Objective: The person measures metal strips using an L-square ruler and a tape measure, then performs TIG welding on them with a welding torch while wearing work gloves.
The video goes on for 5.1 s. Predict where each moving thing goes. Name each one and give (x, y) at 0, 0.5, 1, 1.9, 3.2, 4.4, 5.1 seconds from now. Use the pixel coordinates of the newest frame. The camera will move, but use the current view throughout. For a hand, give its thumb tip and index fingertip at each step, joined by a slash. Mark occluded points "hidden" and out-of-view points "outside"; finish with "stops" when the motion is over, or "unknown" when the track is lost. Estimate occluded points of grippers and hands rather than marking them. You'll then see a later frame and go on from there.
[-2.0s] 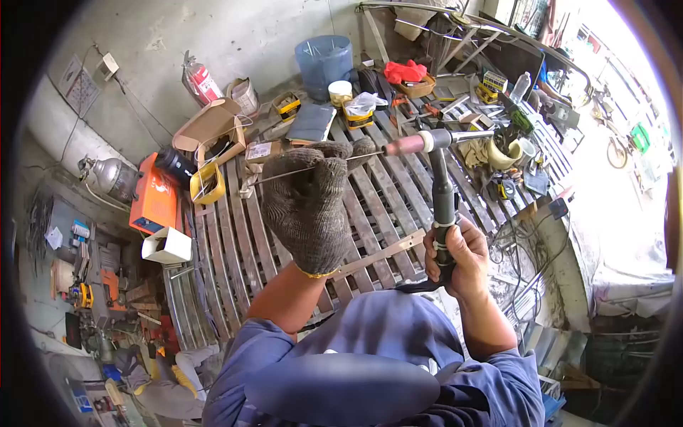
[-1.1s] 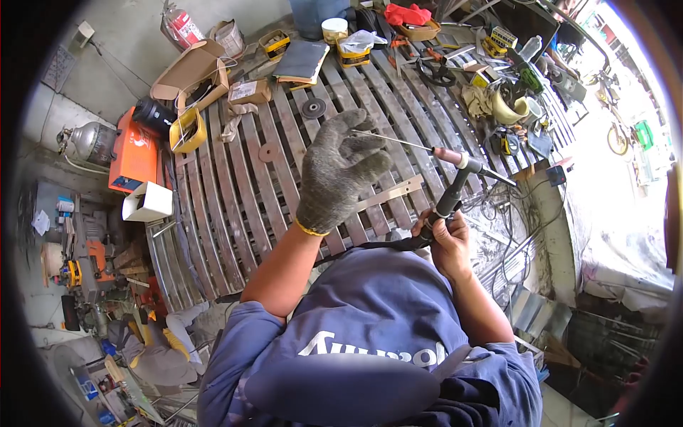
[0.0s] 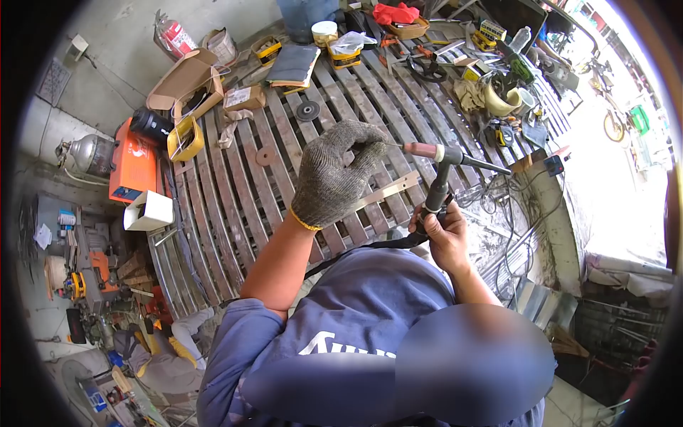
TIG welding torch: (438, 189) (433, 185) (434, 175) (430, 169) (414, 162) (409, 169) (439, 231)
left hand: (380, 149)/(378, 137) (397, 150)/(392, 131) (436, 186)/(399, 130) (431, 183)/(384, 121) (415, 175)/(367, 127) (414, 185)/(362, 129) (435, 245)/(441, 222)
right hand: (428, 217)/(425, 197) (418, 216)/(416, 197) (413, 215)/(414, 183) (468, 171)/(483, 159) (452, 160)/(464, 150) (444, 160)/(443, 148) (461, 232)/(462, 236)

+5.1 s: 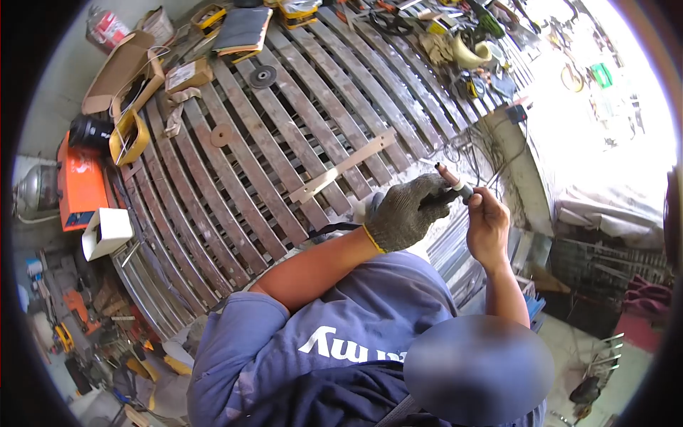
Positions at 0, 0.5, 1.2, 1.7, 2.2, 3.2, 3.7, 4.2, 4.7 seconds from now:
TIG welding torch: (448, 194) (481, 218) (516, 198) (573, 180) (615, 228) (559, 208) (514, 167) (504, 153) (507, 177)
flat metal strip with holes: (344, 167) (344, 167) (344, 167) (344, 167) (352, 158) (430, 98) (443, 73) (448, 71) (439, 78)
left hand: (448, 210)/(450, 185) (478, 233)/(482, 217) (498, 247)/(496, 230) (420, 221)/(411, 209) (344, 170)/(340, 157) (432, 104)/(431, 88) (447, 82)/(449, 66) (451, 79)/(455, 64) (435, 79)/(442, 77)
right hand: (471, 193)/(469, 197) (498, 214)/(491, 226) (503, 243)/(495, 223) (562, 176)/(556, 179) (616, 221)/(615, 213) (543, 208)/(546, 212) (501, 170)/(507, 171) (493, 156)/(499, 158) (494, 180)/(499, 184)

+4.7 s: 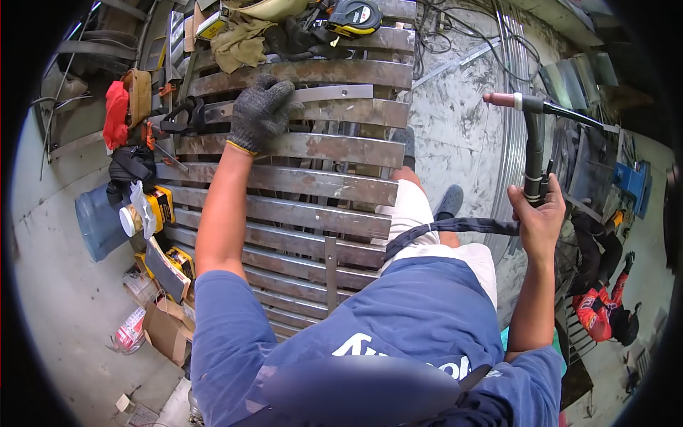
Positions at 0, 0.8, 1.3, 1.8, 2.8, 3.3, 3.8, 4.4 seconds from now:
TIG welding torch: (535, 155) (520, 167) (498, 165) (492, 158) (470, 155) (480, 155) (477, 152) (449, 131)
flat metal strip with holes: (290, 97) (290, 112) (291, 108) (293, 111) (288, 113) (282, 116) stops
left hand: (290, 102)/(291, 87) (331, 119)/(329, 103) (332, 110)/(326, 94) (324, 118)/(322, 101) (322, 115)/(323, 103) (330, 122)/(325, 103) (334, 123)/(328, 105) (332, 117)/(328, 95)
right hand: (512, 186)/(526, 180) (503, 203)/(507, 196) (476, 204)/(496, 179) (472, 204)/(511, 162) (457, 195)/(491, 159) (458, 192)/(487, 159) (455, 190)/(480, 158) (442, 170)/(463, 141)

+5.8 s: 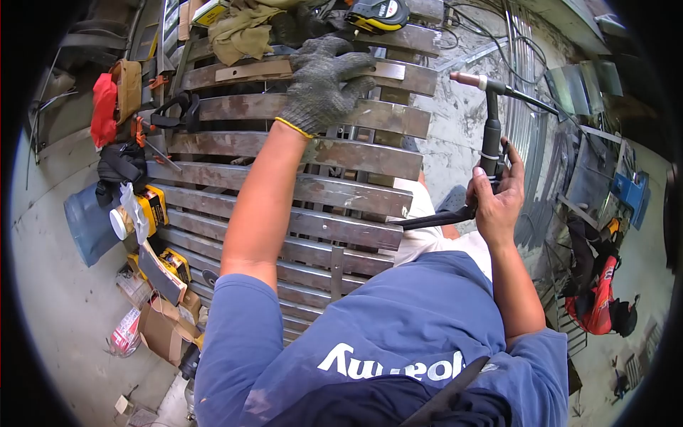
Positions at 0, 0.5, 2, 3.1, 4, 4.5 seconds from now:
TIG welding torch: (492, 133) (492, 130) (486, 119) (474, 119) (459, 121) (457, 121)
left hand: (366, 78)/(368, 60) (367, 81)/(370, 61) (370, 92)/(386, 77) (369, 92)/(384, 76) (368, 90)/(389, 76) (370, 90)/(391, 77)
right hand: (476, 170)/(503, 140) (483, 169)/(516, 134) (476, 155)/(513, 126) (481, 149)/(493, 122) (464, 151)/(480, 121) (464, 152)/(482, 118)

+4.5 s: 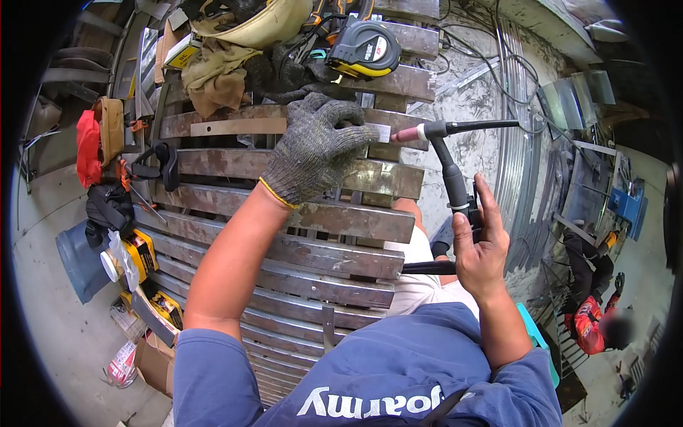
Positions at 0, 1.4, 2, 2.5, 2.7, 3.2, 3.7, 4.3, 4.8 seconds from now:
TIG welding torch: (452, 179) (469, 182) (492, 186) (487, 187) (485, 188) (490, 187) (513, 186) (495, 336) hidden
flat metal strip with holes: (288, 127) (290, 126) (292, 125) (291, 126) (289, 125) (291, 125) (293, 125) (261, 126) (261, 126)
left hand: (357, 149)/(379, 135) (357, 149)/(376, 136) (357, 150)/(375, 132) (358, 148)/(374, 132) (357, 146)/(371, 134) (358, 146)/(372, 131) (358, 138)/(369, 123) (309, 117)/(302, 103) (439, 311)/(449, 280)
right hand: (459, 215)/(480, 176) (465, 220)/(500, 183) (453, 221)/(481, 182) (450, 220)/(479, 181) (449, 223)/(475, 184) (464, 223)/(509, 189) (469, 221)/(514, 190) (448, 262)/(463, 191) (462, 330)/(421, 276)

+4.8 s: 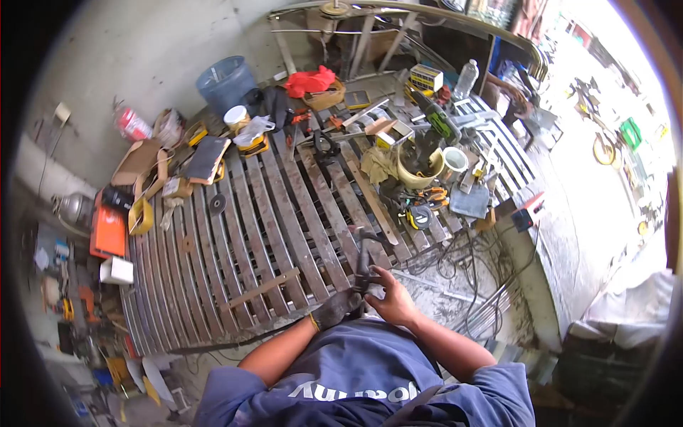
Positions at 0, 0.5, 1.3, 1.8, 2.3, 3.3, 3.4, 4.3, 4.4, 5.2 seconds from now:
TIG welding torch: (363, 264) (266, 329) (199, 272) (198, 262) (204, 263) stops
cream plastic bucket: (419, 163) (419, 163) (419, 163) (419, 163) (419, 163) (420, 158) (419, 159) (361, 87) (366, 83) (364, 77)
left hand: (359, 293)/(368, 296) (292, 343)/(288, 344) (210, 270)/(208, 279) (211, 269)/(197, 276) (343, 266)/(328, 239) (413, 167)/(401, 172) (409, 169)/(401, 175) (351, 91)/(348, 99) (355, 86)/(359, 93) (334, 203)/(327, 192)
right hand: (367, 297)/(376, 265) (401, 314)/(392, 293) (426, 284)/(430, 260) (422, 276)/(429, 253) (456, 248)/(461, 230) (455, 149)/(460, 123) (448, 138)/(456, 112) (440, 140)/(456, 133) (440, 141)/(457, 135) (436, 124)/(441, 117)

